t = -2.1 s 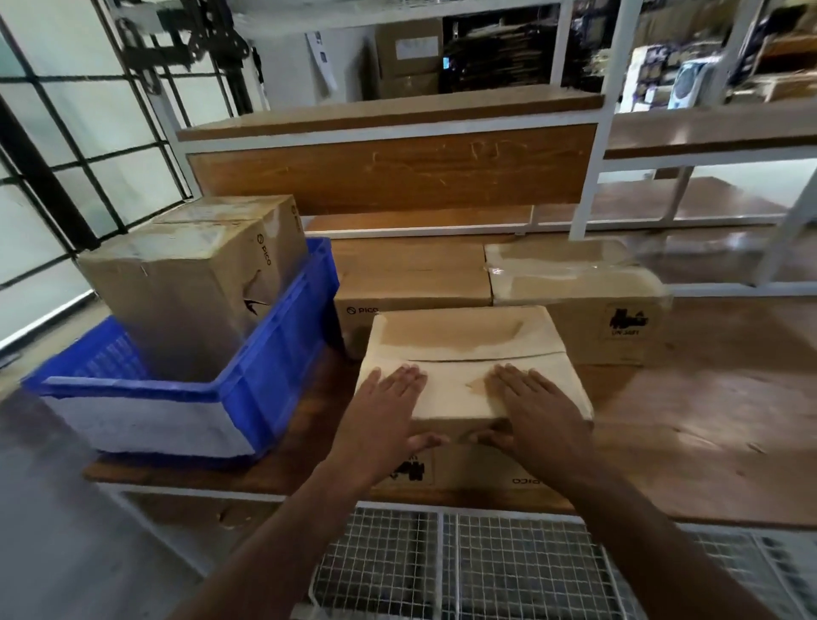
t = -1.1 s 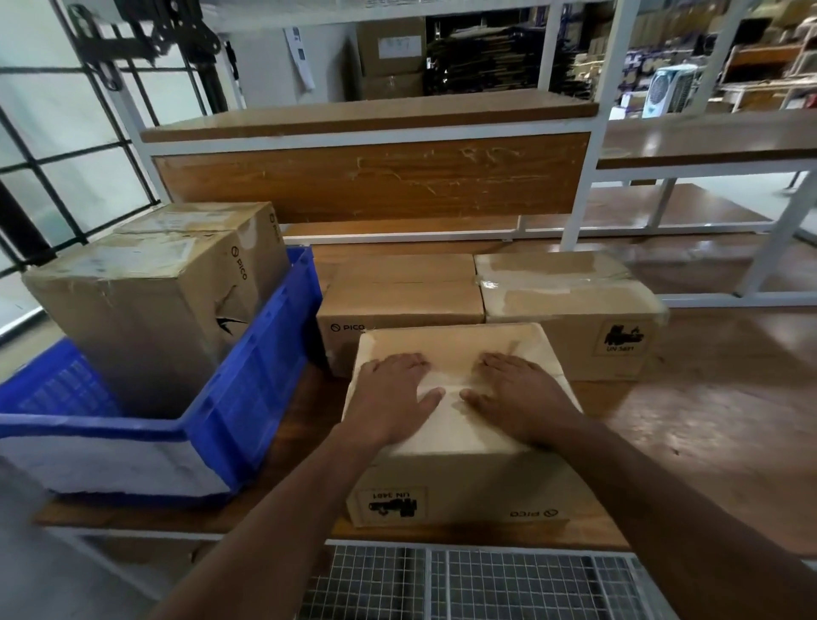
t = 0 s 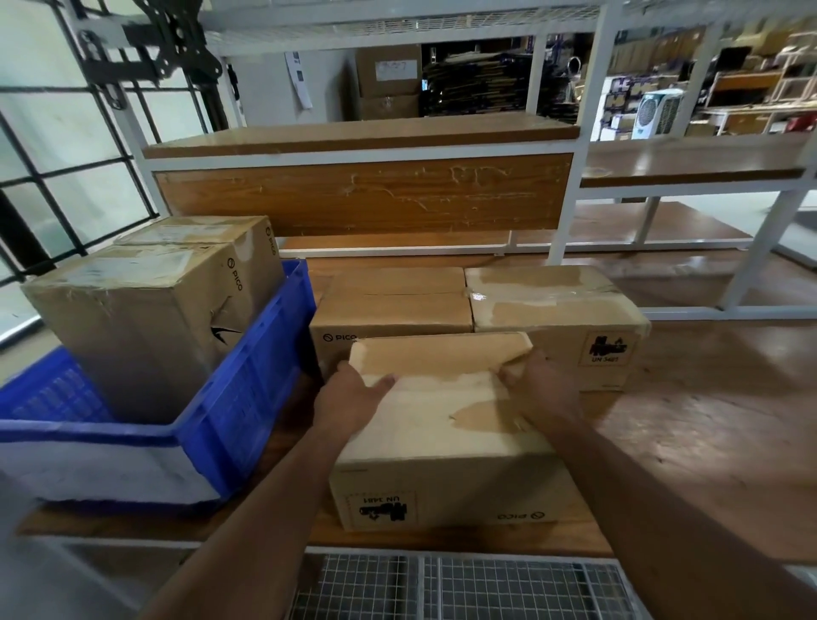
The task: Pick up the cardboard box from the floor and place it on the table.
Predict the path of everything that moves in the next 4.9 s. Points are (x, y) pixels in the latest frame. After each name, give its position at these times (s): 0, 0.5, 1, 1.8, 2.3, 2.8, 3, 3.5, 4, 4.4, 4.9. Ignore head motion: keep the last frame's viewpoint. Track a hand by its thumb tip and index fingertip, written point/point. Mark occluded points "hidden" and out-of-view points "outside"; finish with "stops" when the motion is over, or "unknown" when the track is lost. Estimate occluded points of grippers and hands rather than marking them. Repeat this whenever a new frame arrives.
brown PICO cardboard box: (449, 428) (454, 404) (445, 407) (447, 401) (445, 401) (445, 400) (446, 401) (446, 401) (443, 402) (442, 409) (445, 439)
left hand: (394, 372)/(357, 373) (388, 417)/(309, 347) (432, 408)/(401, 324) (433, 347)/(423, 324) (421, 351)/(385, 312) (414, 351)/(374, 309) (414, 351)/(394, 314) (421, 350)/(408, 315) (390, 339)/(350, 310) (383, 355)/(341, 331) (382, 454)/(296, 363)
right hand: (500, 367)/(525, 364) (508, 404)/(587, 323) (448, 403)/(469, 331) (441, 351)/(446, 328) (471, 338)/(499, 317) (469, 337)/(499, 319) (458, 337)/(460, 320) (441, 344)/(451, 326) (487, 337)/(512, 314) (498, 346)/(541, 313) (506, 441)/(563, 366)

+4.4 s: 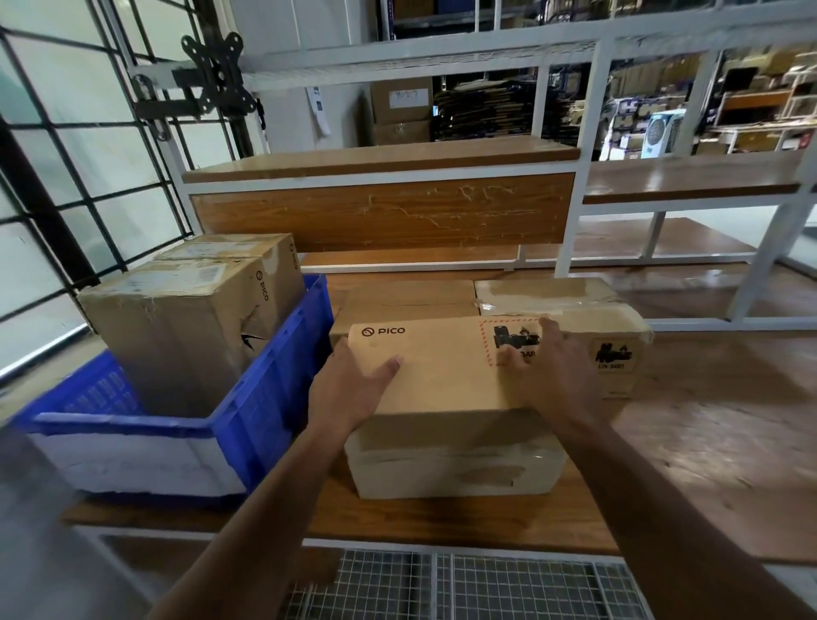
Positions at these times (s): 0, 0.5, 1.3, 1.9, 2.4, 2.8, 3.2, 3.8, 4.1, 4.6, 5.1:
brown PICO cardboard box: (453, 405) (456, 430) (457, 429) (457, 430) (457, 429) (456, 429) (456, 430) (456, 429) (454, 430) (449, 416) (453, 401)
left hand: (399, 354)/(360, 334) (398, 444)/(322, 360) (440, 472)/(418, 395) (440, 403)/(425, 386) (439, 394)/(424, 363) (426, 389)/(392, 353) (437, 390)/(421, 354) (423, 376)/(405, 346) (401, 366)/(369, 348) (397, 371)/(344, 338) (405, 411)/(344, 359)
right hand: (504, 347)/(544, 318) (512, 433)/(565, 364) (460, 465)/(467, 396) (457, 412)/(460, 386) (463, 395)/(470, 367) (484, 384)/(513, 356) (453, 388)/(463, 357) (475, 372)/(496, 345) (501, 363)/(525, 355) (513, 365)/(552, 329) (497, 410)/(548, 362)

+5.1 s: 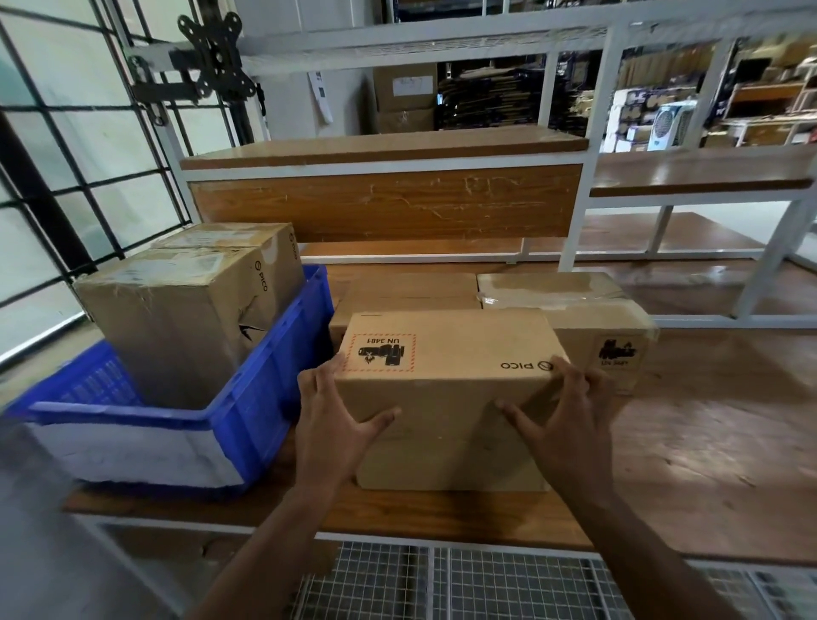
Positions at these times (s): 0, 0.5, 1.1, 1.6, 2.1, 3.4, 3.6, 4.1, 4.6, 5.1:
brown PICO cardboard box: (453, 398) (451, 394) (451, 393) (450, 393) (449, 395) (451, 392) (451, 393) (452, 396) (461, 381) (475, 382)
left hand: (404, 406)/(343, 352) (438, 356)/(423, 330) (435, 334)/(431, 321) (420, 340)/(401, 309) (417, 340)/(403, 310) (443, 390)/(432, 334) (441, 386)/(432, 334) (399, 351)/(359, 325) (406, 400)/(350, 335) (417, 453)/(395, 429)
right hand: (499, 407)/(551, 359) (465, 359)/(470, 342) (443, 334)/(446, 339) (488, 334)/(503, 346) (479, 334)/(496, 321) (450, 392)/(464, 349) (450, 389)/(461, 346) (519, 350)/(543, 330) (541, 356)/(561, 338) (415, 354)/(418, 289)

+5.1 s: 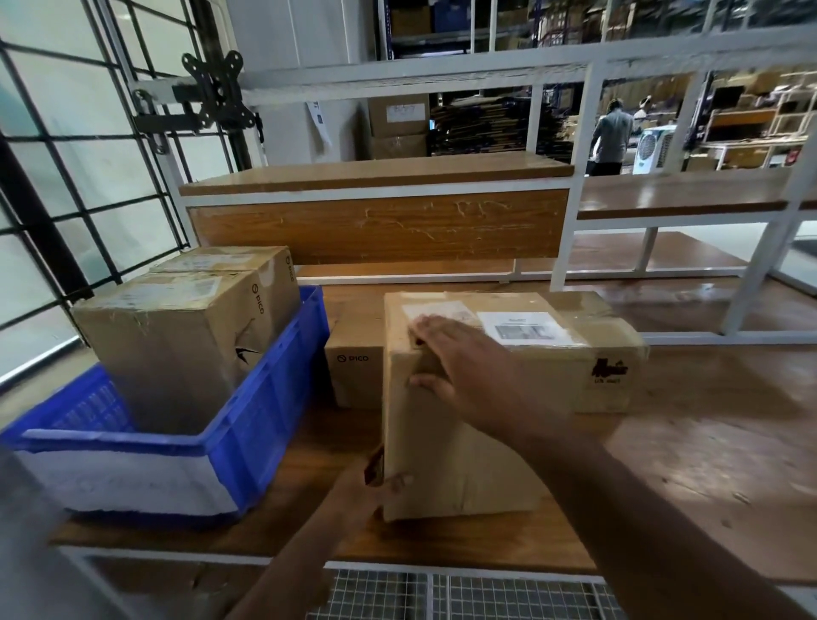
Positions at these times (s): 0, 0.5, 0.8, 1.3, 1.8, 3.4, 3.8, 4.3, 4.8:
brown PICO cardboard box: (470, 403) (460, 400) (459, 394) (457, 392) (459, 395) (434, 410) (434, 393) stops
left hand: (414, 476)/(392, 451) (439, 375)/(417, 309) (437, 360)/(417, 330) (434, 364)/(414, 332) (425, 380)/(374, 323) (314, 369)/(352, 364) (322, 346)/(333, 328) (435, 366)/(408, 315) (425, 357)/(401, 323)
right hand: (411, 376)/(413, 312) (462, 372)/(482, 316) (461, 363)/(485, 330) (462, 366)/(482, 328) (479, 377)/(520, 321) (545, 356)/(504, 354) (558, 338)/(541, 321) (436, 355)/(448, 309) (435, 344)/(452, 328)

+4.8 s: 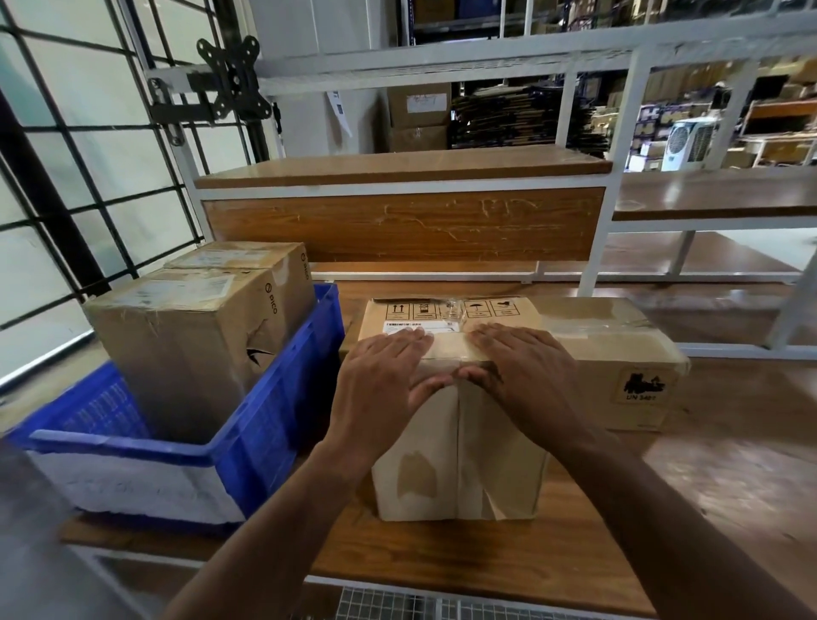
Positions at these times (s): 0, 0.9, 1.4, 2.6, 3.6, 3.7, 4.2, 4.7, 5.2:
brown PICO cardboard box: (456, 407) (455, 405) (459, 407) (449, 291) (422, 297) (422, 296) (421, 290) (425, 299) (425, 299)
left hand: (447, 374)/(422, 334) (447, 374)/(418, 329) (392, 363)/(360, 318) (314, 318)/(302, 310) (364, 330)/(320, 281) (370, 325)/(338, 271) (369, 320)/(362, 269) (379, 346)/(351, 296) (292, 494)/(233, 458)
right hand: (460, 361)/(476, 341) (456, 366)/(465, 336) (459, 368)/(472, 341) (596, 329)/(574, 315) (474, 328)/(514, 292) (471, 323)/(499, 274) (446, 317)/(450, 266) (404, 343)/(418, 301) (302, 483)/(298, 425)

